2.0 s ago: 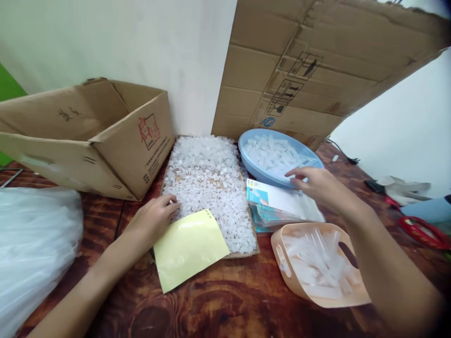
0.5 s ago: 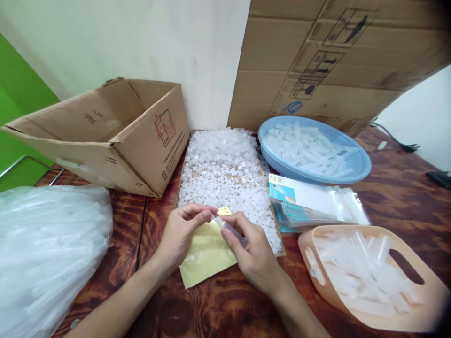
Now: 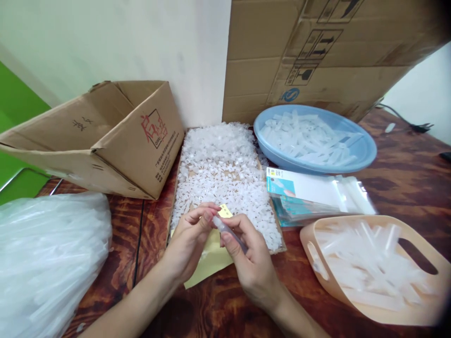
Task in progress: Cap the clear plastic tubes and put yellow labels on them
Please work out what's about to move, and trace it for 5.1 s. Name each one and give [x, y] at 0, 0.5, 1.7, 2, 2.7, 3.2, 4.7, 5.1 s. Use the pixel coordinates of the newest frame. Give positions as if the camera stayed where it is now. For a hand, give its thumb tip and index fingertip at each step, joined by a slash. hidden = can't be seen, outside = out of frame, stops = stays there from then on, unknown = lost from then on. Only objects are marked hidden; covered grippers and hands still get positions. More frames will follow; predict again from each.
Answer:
clear plastic tube: [230, 233] [246, 231] [264, 224] [274, 224] [254, 219] [244, 225] [251, 241] [255, 227]
small white plastic plug: [215, 219] [233, 219] hidden hidden hidden hidden hidden hidden
small clear plastic cap: hidden hidden hidden hidden [234, 211] [228, 222] [231, 243] [236, 229]
left hand: [213, 212]/[217, 214] [233, 211]/[235, 217] [228, 175]/[228, 176] [215, 169]/[218, 170] [230, 208]/[238, 206] [223, 224]/[230, 217] [241, 250]/[245, 250] [241, 231]/[240, 227]
right hand: [224, 233]/[217, 229] [239, 226]/[233, 228] [256, 217]/[251, 212] [262, 216]/[259, 212] [253, 218]/[245, 215] [235, 222]/[236, 211] [242, 253]/[245, 240] [242, 224]/[257, 228]

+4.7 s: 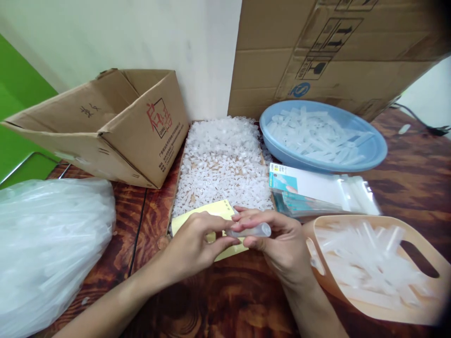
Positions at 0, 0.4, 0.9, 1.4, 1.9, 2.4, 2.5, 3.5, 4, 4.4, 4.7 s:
yellow label backing sheet: [206, 232] [206, 232] [211, 240] [212, 237] [213, 241] [213, 244] [213, 244] [209, 244] stops
clear plastic tube: [250, 231] [255, 218] [251, 218] [248, 218] [245, 223] [246, 225] [246, 226] [236, 228] stops
small clear plastic cap: [230, 232] [235, 220] hidden hidden hidden hidden hidden hidden hidden hidden hidden
left hand: [240, 240]/[244, 241] [240, 222]/[240, 218] [221, 220]/[219, 200] [213, 206]/[218, 205] [221, 213]/[223, 212] [220, 213]/[220, 214] [220, 213]/[220, 214] [224, 223]/[225, 225] [226, 223]/[226, 224] [225, 221]/[226, 217] [220, 215]/[223, 215]
right hand: [240, 241]/[244, 229] [242, 215]/[256, 220] unknown

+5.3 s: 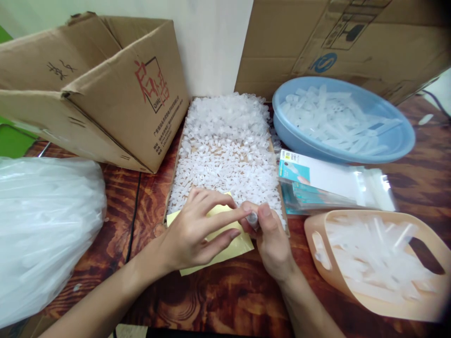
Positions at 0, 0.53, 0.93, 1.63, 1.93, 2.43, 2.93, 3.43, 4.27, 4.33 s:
clear plastic tube: [252, 219] hidden hidden hidden hidden hidden hidden [317, 257] hidden hidden
left hand: [234, 229]/[252, 213] [236, 230]/[247, 220] [236, 231]/[252, 221] [233, 234]/[249, 228] [234, 234]/[255, 228] [236, 234]/[258, 229] [239, 237]/[254, 231] [234, 238]/[255, 236] [195, 186]/[200, 187] [194, 186]/[201, 187]
right hand: [258, 204]/[249, 232] [250, 205]/[249, 232] [250, 205]/[251, 233] [248, 206]/[258, 237] [250, 207]/[263, 237] [254, 208]/[266, 241] [258, 209]/[267, 242] [295, 229]/[307, 262] [309, 137]/[311, 132] [310, 137]/[312, 132]

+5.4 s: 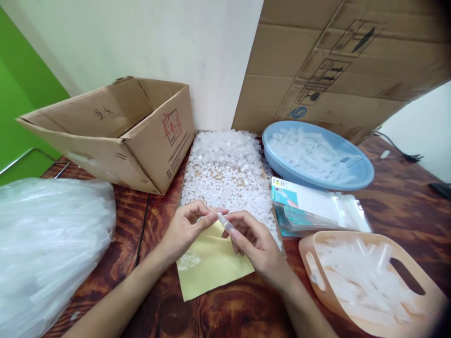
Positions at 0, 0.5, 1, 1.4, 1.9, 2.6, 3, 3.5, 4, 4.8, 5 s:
clear plastic tube: [228, 226] [232, 222] [237, 222] [234, 229] [246, 230] [271, 224] [260, 218] [255, 220] [252, 226] [250, 227] [249, 229]
small clear plastic cap: hidden hidden hidden hidden hidden hidden hidden [234, 213] [234, 221] [229, 223] hidden
left hand: [219, 215]/[211, 222] [219, 220]/[220, 225] [220, 225]/[222, 231] [217, 226]/[221, 235] [230, 227]/[233, 240] [211, 173]/[210, 172] [216, 189]/[221, 187] [231, 215]/[232, 212] [230, 218]/[233, 221] [234, 223]/[233, 226] [234, 222]/[230, 245]
right hand: [229, 229]/[222, 222] [238, 226]/[229, 221] [243, 225]/[233, 221] [242, 229]/[234, 229] [249, 229]/[243, 232] [259, 217]/[254, 213] [258, 218]/[251, 212] [257, 220]/[255, 217] [252, 226]/[251, 224] [246, 228]/[245, 223] [246, 230]/[244, 227]

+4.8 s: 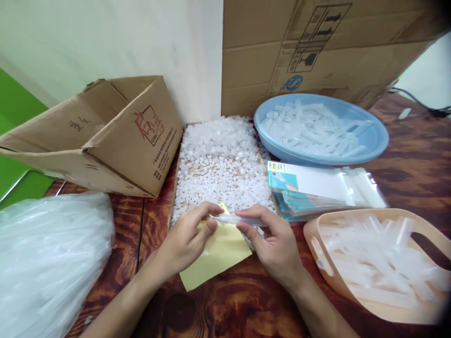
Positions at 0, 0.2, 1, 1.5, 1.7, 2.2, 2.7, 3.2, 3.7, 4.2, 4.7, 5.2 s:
yellow label backing sheet: [215, 251] [215, 251] [217, 249] [214, 253] [215, 254] [215, 256] [216, 258] [216, 259] [217, 258] [216, 258] [198, 267] [198, 267]
clear plastic tube: [242, 221] [241, 223] [262, 213] [254, 219] [250, 228] [246, 232] [247, 232] [246, 233] [247, 233] [246, 232] [242, 234] [239, 236]
small yellow label: hidden hidden hidden hidden [227, 216] [227, 219] [227, 222] [226, 222] [226, 222] [225, 221] [230, 229] hidden
left hand: [222, 220]/[225, 221] [224, 218]/[224, 241] [222, 216]/[222, 201] [216, 215]/[221, 210] [216, 217]/[219, 209] [222, 221]/[225, 220] [222, 221]/[223, 224] [219, 222]/[222, 226] [218, 221]/[222, 223] [218, 223]/[221, 226] [229, 231]/[229, 235] [230, 231]/[228, 235]
right hand: [237, 222]/[235, 217] [237, 225]/[234, 222] [247, 210]/[248, 208] [237, 214]/[235, 216] [228, 224]/[225, 229] [228, 227]/[220, 229] [231, 227]/[221, 227] [229, 228]/[220, 228] [229, 228]/[221, 227] [228, 227]/[222, 228] [232, 227]/[240, 241] [231, 229]/[237, 242]

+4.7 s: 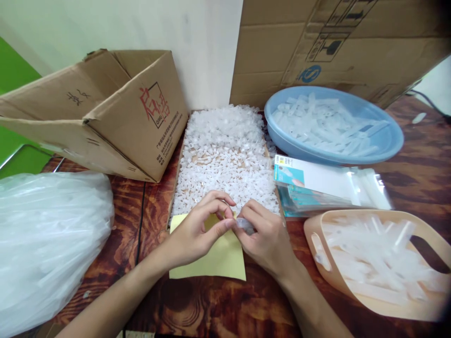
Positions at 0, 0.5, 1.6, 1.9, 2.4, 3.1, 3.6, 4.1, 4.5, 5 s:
clear plastic tube: [245, 224] [241, 226] [243, 226] [242, 227] [242, 226] [246, 224] [251, 226] [250, 228] [251, 229] [258, 230]
left hand: [233, 220]/[232, 225] [234, 220]/[231, 224] [234, 220]/[240, 213] [235, 222]/[240, 215] [237, 222]/[241, 215] [231, 226]/[241, 217] [240, 240]/[256, 224] [239, 245]/[255, 232] [238, 246]/[257, 234] [236, 254]/[255, 245]
right hand: [234, 217]/[242, 231] [233, 219]/[238, 232] [235, 218]/[234, 227] [234, 220]/[232, 227] [234, 220]/[232, 228] [235, 219]/[240, 233] [237, 213]/[242, 233] [234, 215]/[244, 237] stops

